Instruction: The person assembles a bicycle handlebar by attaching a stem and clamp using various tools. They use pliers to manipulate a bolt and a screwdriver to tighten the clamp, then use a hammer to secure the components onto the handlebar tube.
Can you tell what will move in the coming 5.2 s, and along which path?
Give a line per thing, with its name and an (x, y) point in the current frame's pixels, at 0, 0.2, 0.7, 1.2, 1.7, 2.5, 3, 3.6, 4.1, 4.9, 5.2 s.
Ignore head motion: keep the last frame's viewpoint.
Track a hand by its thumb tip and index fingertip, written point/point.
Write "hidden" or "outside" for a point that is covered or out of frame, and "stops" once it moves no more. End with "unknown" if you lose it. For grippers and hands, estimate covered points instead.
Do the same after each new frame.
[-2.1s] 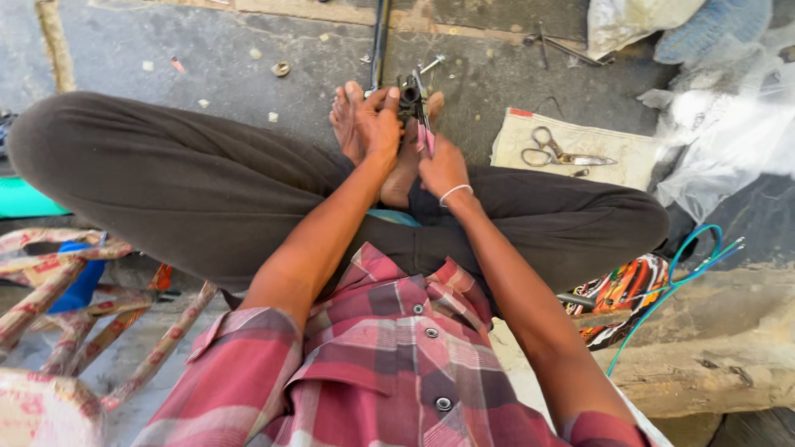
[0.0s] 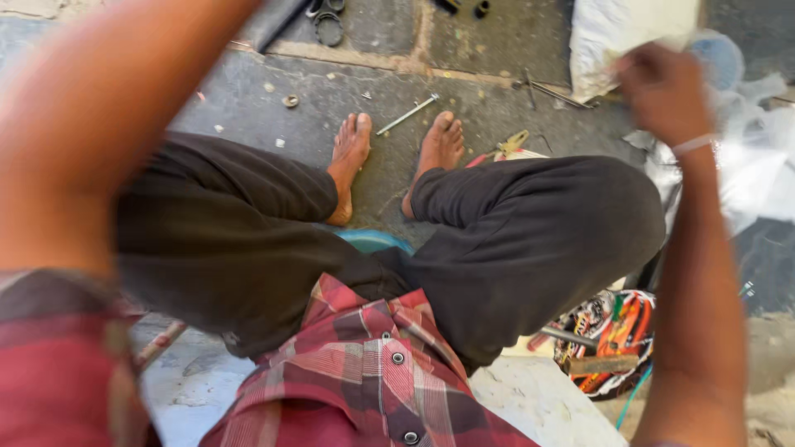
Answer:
black handlebar with stem and clamp: (298, 6) outside (333, 31) (334, 44) (343, 56) (338, 51) (339, 53) (340, 55) (337, 53) (349, 76) (348, 74)
small clamp screw: hidden hidden hidden hidden (374, 80) (364, 65) (366, 71) (364, 66) (360, 64) hidden hidden
left hand: (407, 33)/(388, 18) (370, 15)/(354, 6) (338, 45)/(322, 29) (339, 54)/(331, 41) (361, 72)/(350, 53) (362, 70)/(353, 53) (362, 70)/(352, 53) (364, 75)/(355, 58) (363, 67)/(351, 55) (364, 115)/(361, 98) (363, 114)/(362, 95)
right hand: (615, 59)/(622, 65) (466, 103)/(471, 89) (384, 124)/(383, 106) (387, 121)/(389, 113) (379, 80)/(376, 77) (367, 69)/(376, 57) (365, 77)/(366, 68) (365, 74)/(365, 62) (385, 104)/(383, 97) (375, 85)/(375, 83) (377, 83)/(376, 86)

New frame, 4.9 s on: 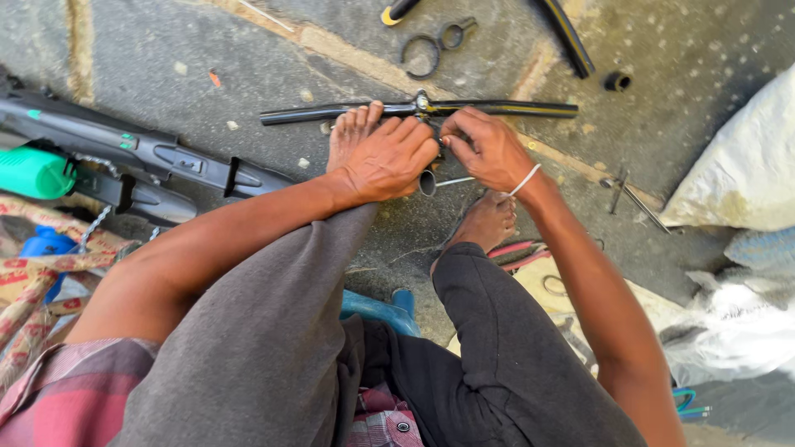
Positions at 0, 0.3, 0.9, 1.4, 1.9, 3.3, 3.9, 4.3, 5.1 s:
black handlebar with stem and clamp: (422, 109) (422, 109) (427, 112) (355, 62) (423, 59) (423, 58) (427, 59) (424, 53) (431, 58)
red-handled screwdriver: hidden hidden hidden (511, 301) (489, 318) (461, 141) (460, 127) (462, 129) (466, 141)
left hand: (417, 167)/(423, 151) (417, 166)/(426, 150) (431, 173)/(438, 149) (358, 81)/(351, 65) (410, 79)/(403, 62) (434, 85)/(428, 62) (434, 87)/(429, 66) (432, 79)/(425, 57) (437, 80)/(432, 57)
right hand: (449, 140)/(450, 134) (453, 143)/(450, 140) (499, 154)/(493, 134) (482, 291)/(487, 284) (505, 313)/(507, 320) (455, 154)/(464, 135) (462, 156)/(468, 136) (463, 140)/(467, 134) (478, 130)/(466, 138)

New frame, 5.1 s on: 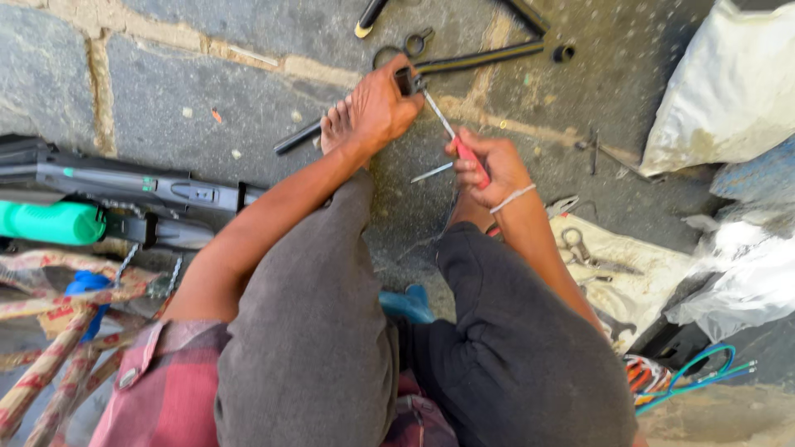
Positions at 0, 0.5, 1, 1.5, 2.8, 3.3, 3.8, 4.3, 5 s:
black handlebar with stem and clamp: (406, 76) (406, 70) (404, 88) (415, 95) (417, 93) (416, 89) (421, 90) (404, 90) (406, 82)
red-handled screwdriver: (455, 139) (455, 136) (460, 145) (481, 154) (472, 151) (470, 149) (473, 145) (546, 137) (530, 266)
left hand: (417, 93)/(407, 75) (419, 90)/(409, 61) (435, 73)/(404, 87) (439, 81)/(436, 64) (440, 80)/(438, 64) (437, 81)/(438, 60) (444, 79)/(442, 61) (433, 36)/(416, 51) (368, 86)/(360, 85)
right hand: (464, 127)/(455, 137) (449, 146)/(454, 139) (453, 152)/(458, 140) (459, 152)/(465, 139) (461, 151)/(457, 147) (473, 137)/(457, 141) (457, 151)/(464, 142) (538, 150)/(542, 146) (479, 176)/(477, 156)

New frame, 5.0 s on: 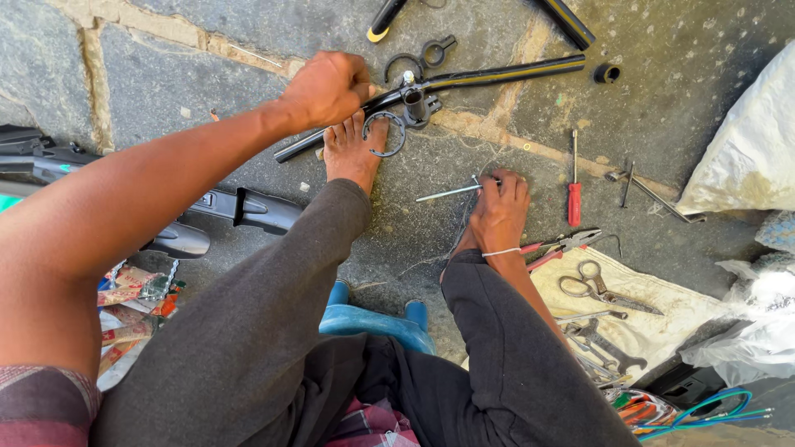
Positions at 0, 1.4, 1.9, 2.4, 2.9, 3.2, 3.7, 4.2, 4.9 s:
black handlebar with stem and clamp: (411, 89) (66, 240) (354, 207) (367, 272) (339, 310) (325, 383) (329, 413) (306, 430) (319, 347)
large open-ended steel wrench: hidden (572, 272) (567, 325) (561, 383) outside outside outside outside (453, 445)
left hand: (369, 91)/(361, 88) (139, 116)/(130, 91) (346, 161)/(376, 175) (377, 215)/(395, 222) (353, 255)/(382, 259) (334, 332)/(397, 289) (341, 389)/(408, 320) (305, 390)/(385, 319) (318, 302)/(384, 260)
right hand: (480, 200)/(480, 178) (540, 254)/(553, 257) (590, 327)/(589, 317) (586, 369)/(584, 359) (608, 444)/(604, 434) outside outside outside outside

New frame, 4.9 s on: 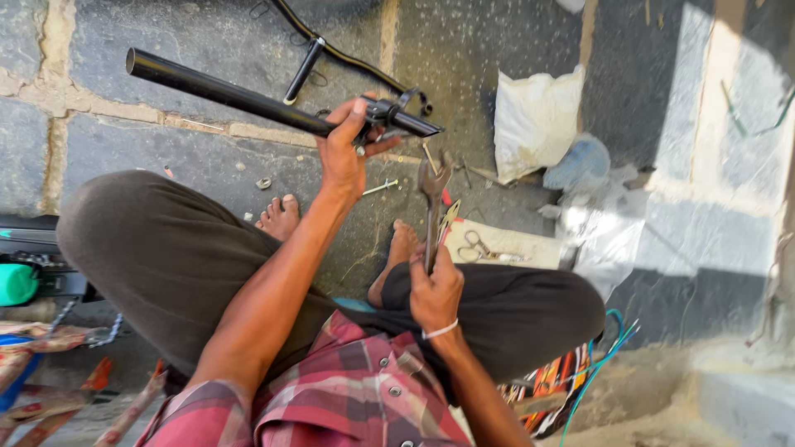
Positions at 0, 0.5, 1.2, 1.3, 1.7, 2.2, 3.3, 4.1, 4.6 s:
black handlebar with stem and clamp: (363, 125) (374, 139) (376, 146) (379, 143) (386, 156) (384, 157) (377, 139) (375, 134) (382, 144)
large open-ended steel wrench: (432, 211) (448, 236) (414, 203) (436, 207) (479, 181) (573, 232) (500, 191) (550, 219) (643, 321)
left hand: (359, 104)/(377, 99) (380, 118)/(393, 114) (379, 130)/(385, 130) (383, 131)/(388, 129) (387, 132)/(401, 138) (385, 133)/(401, 139) (386, 119)/(383, 104) (378, 113)/(379, 103) (391, 122)/(392, 109)
right hand: (423, 255)/(428, 247) (450, 222)/(459, 216) (417, 240)/(429, 240) (424, 242)/(435, 240) (466, 237)/(474, 231) (547, 220)/(550, 222) (478, 240)/(485, 240) (511, 240)/(509, 244) (540, 254)/(542, 259)

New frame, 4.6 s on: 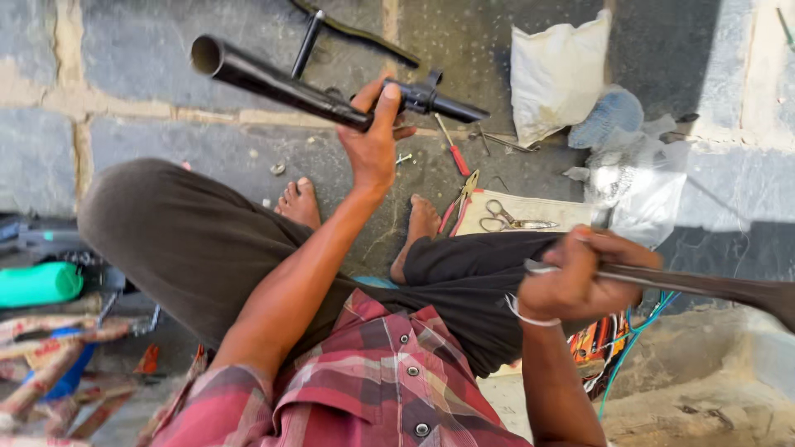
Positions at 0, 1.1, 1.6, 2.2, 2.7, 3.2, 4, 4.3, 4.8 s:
black handlebar with stem and clamp: (383, 114) (402, 122) (397, 116) (385, 115) (387, 115) (398, 126) (401, 138) (394, 136) (392, 142)
large open-ended steel wrench: (677, 282) (503, 217) (574, 301) (549, 193) (601, 196) (619, 169) (498, 148) (707, 285) (759, 308)
left hand: (390, 89)/(390, 75) (406, 97)/(414, 76) (401, 92)/(409, 76) (393, 90)/(391, 66) (392, 88)/(394, 65) (403, 108)/(410, 104) (402, 111)/(420, 117) (393, 109)/(407, 118) (390, 111)/(406, 121)
right hand: (559, 217)/(561, 223) (460, 267)/(460, 260) (465, 284)/(463, 276) (513, 240)/(562, 204) (548, 252)/(598, 218) (557, 219)/(593, 200) (510, 200)/(547, 153) (601, 194)/(658, 155) (659, 211)/(760, 172)

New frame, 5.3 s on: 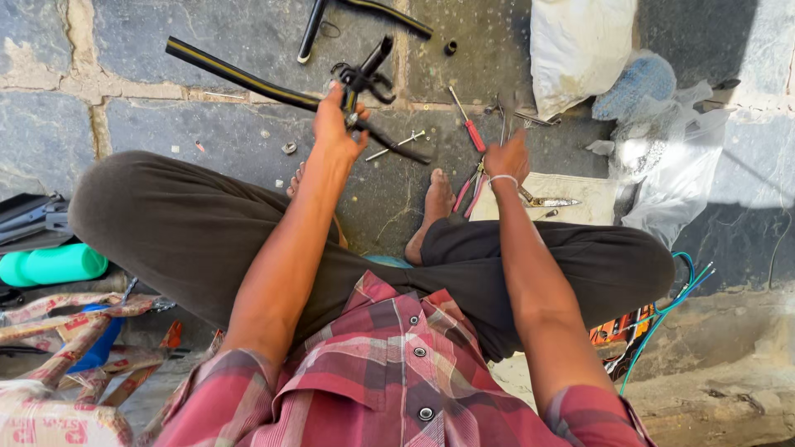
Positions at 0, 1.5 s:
black handlebar with stem and clamp: (347, 109) (385, 147)
large open-ended steel wrench: (506, 134) (506, 172)
long silver bolt: (395, 145) (401, 125)
left hand: (335, 85)/(350, 101) (296, 143)/(289, 139)
right hand: (497, 144)/(516, 132) (446, 154)/(446, 147)

